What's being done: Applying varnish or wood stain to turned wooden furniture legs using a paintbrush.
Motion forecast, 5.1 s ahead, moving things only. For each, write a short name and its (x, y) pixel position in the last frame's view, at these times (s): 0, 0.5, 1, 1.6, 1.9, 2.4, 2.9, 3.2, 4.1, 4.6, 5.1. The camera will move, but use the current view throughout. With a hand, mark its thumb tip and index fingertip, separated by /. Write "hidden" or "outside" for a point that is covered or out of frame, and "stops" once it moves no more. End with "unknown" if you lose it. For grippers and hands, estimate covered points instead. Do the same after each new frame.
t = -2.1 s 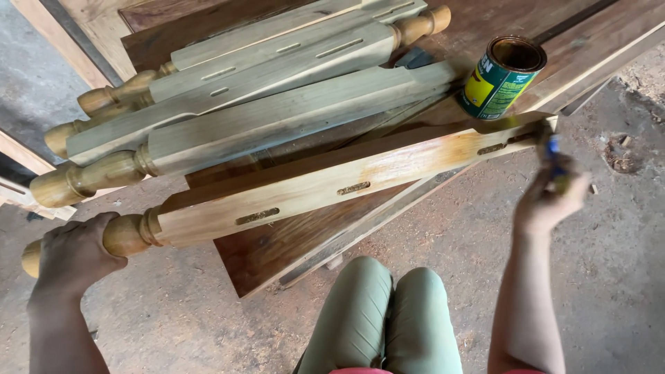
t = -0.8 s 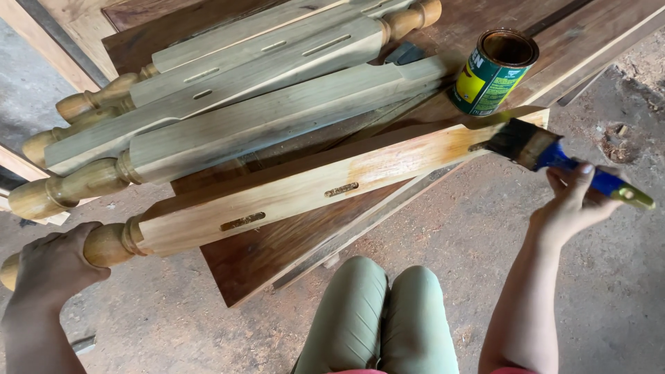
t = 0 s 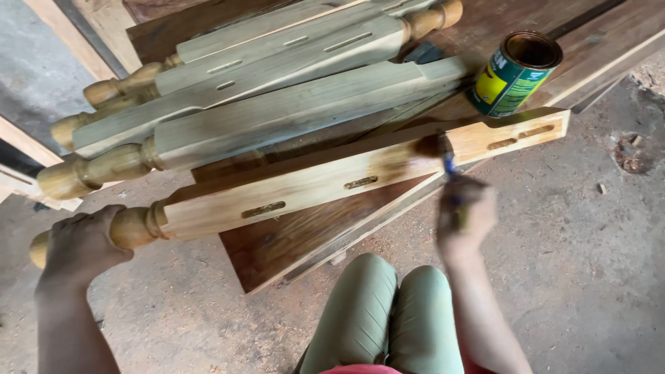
paintbrush with blue and yellow handle: (449, 166) (237, 236) (436, 192) (171, 259) (212, 240) (212, 237) (200, 239) (195, 256) (301, 221) (413, 181) (213, 247)
left hand: (129, 259)/(121, 210) (126, 252)/(125, 215) (122, 254)/(118, 216) (119, 246)/(118, 219) (118, 247)/(118, 221) (118, 247)/(118, 220) (119, 246)/(118, 218) (122, 246)/(119, 217) (121, 251)/(118, 215) stops
right hand: (443, 184)/(446, 189) (243, 258)/(246, 255) (443, 197)/(451, 205) (174, 283)/(168, 282) (223, 247)/(228, 248) (228, 241)/(236, 239) (209, 241)/(220, 239) (193, 261)/(204, 260) (305, 222)/(316, 227) (410, 190)/(414, 199) (206, 257)/(216, 261)

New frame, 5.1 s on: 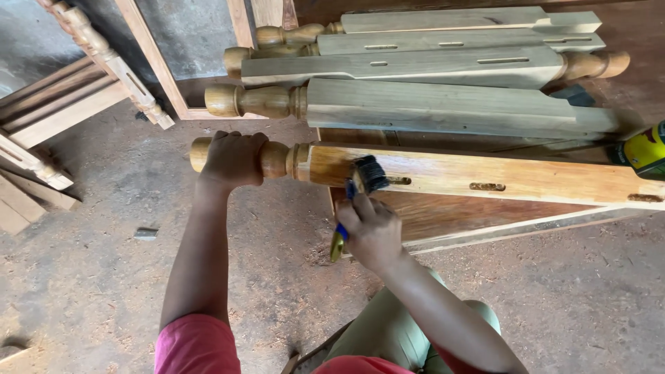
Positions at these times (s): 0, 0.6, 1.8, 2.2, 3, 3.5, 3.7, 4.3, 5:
paintbrush with blue and yellow handle: (351, 197) (356, 185) (446, 192) outside (594, 192) (477, 183) (369, 186) (370, 188) (311, 221)
right hand: (341, 204)/(349, 211) (359, 178)/(367, 185) (455, 195)/(459, 195) outside/(652, 225) (609, 189)/(599, 201) (470, 179)/(470, 181) (361, 178)/(360, 185) (369, 197)/(369, 199) (309, 242)/(308, 236)

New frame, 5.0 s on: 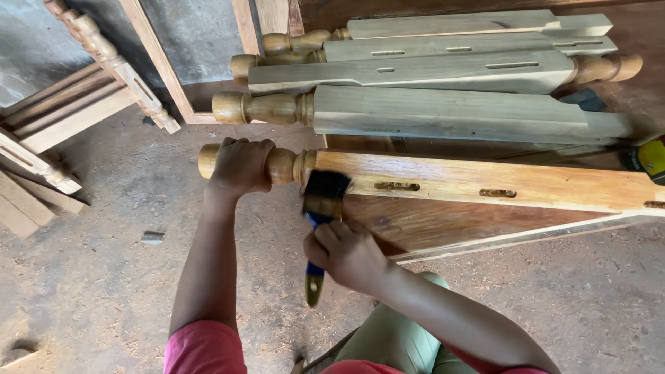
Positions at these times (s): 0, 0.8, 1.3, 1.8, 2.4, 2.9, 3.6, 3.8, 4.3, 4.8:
paintbrush with blue and yellow handle: (320, 226) (322, 227) (381, 218) (354, 228) (404, 234) (429, 241) (449, 230) (528, 233) (623, 231) (626, 232)
right hand: (317, 248)/(317, 242) (323, 247)/(320, 240) (388, 244)/(383, 237) (354, 244)/(349, 241) (412, 259)/(402, 246) (431, 261)/(422, 251) (453, 246)/(451, 239) (527, 247)/(533, 246) (623, 229)/(609, 237) (644, 238)/(646, 241)

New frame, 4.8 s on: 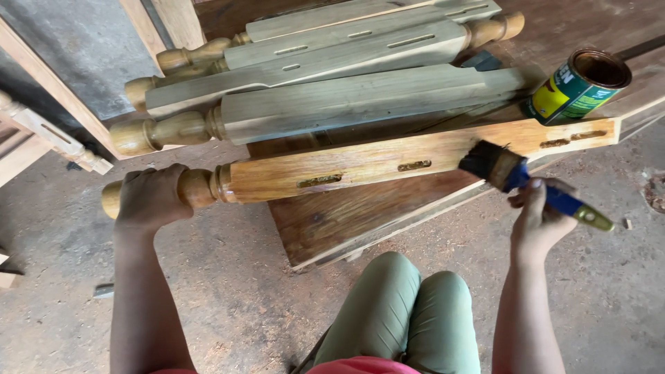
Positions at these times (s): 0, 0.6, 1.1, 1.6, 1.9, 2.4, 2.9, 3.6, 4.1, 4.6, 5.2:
paintbrush with blue and yellow handle: (526, 182) (512, 184) (562, 187) (623, 178) (631, 184) (643, 172) outside (619, 61) outside (653, 42) (630, 50)
varnished turned wooden leg with slots: (362, 164) (356, 167) (355, 172) (346, 172) (343, 172) (341, 171) (341, 175) (343, 181) (343, 176) stops
left hand: (184, 212)/(185, 180) (189, 212)/(189, 172) (193, 206)/(190, 171) (190, 210)/(186, 168) (188, 213)/(182, 166) (188, 213)/(183, 169) stops
right hand: (539, 184)/(542, 186) (508, 187)/(514, 193) (577, 190)/(583, 191) (618, 179)/(620, 184) (619, 186)/(631, 189) (629, 174)/(643, 176) outside (603, 64)/(629, 64) outside (645, 43)/outside (615, 54)/(658, 47)

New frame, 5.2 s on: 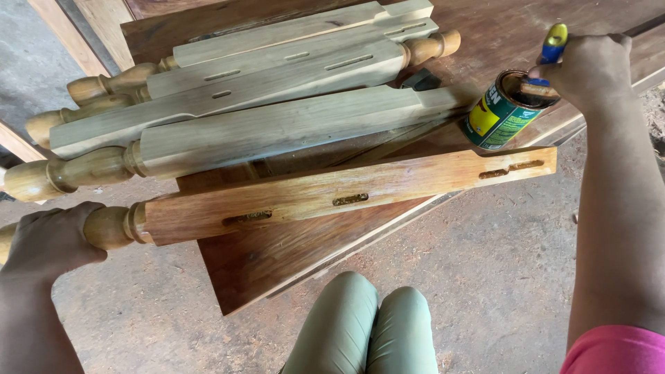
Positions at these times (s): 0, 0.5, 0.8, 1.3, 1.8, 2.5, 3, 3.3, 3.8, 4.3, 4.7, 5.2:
paintbrush with blue and yellow handle: (545, 71) (554, 73) (562, 72) (560, 64) (563, 73) (614, 180) (514, 235) (513, 232) (544, 219) (594, 214) (568, 219) (546, 220)
right hand: (533, 74)/(570, 68) (545, 77)/(574, 66) (545, 78)/(584, 73) (554, 65)/(578, 62) (557, 77)/(588, 80) (655, 178)/(656, 177) (533, 240)/(543, 249) (528, 236)/(539, 245) (568, 223)/(575, 236) (611, 209)/(615, 223) (591, 216)/(594, 234) (563, 217)/(565, 233)

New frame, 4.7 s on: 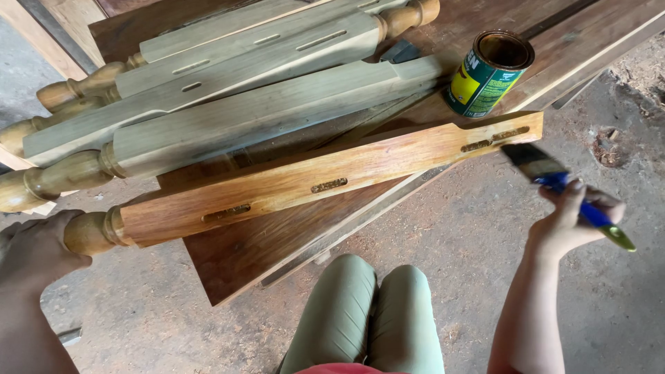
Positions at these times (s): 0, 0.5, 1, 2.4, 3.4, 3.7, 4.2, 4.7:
paintbrush with blue and yellow handle: (561, 188) (538, 191) (528, 193) (539, 172) (588, 160) (581, 194) (570, 161) (482, 176)
right hand: (584, 182)/(589, 201) (555, 186)/(559, 203) (546, 192)/(550, 208) (556, 173)/(565, 182) (610, 157)/(614, 171) (602, 186)/(605, 200) (594, 154)/(593, 168) (460, 179)/(485, 182)

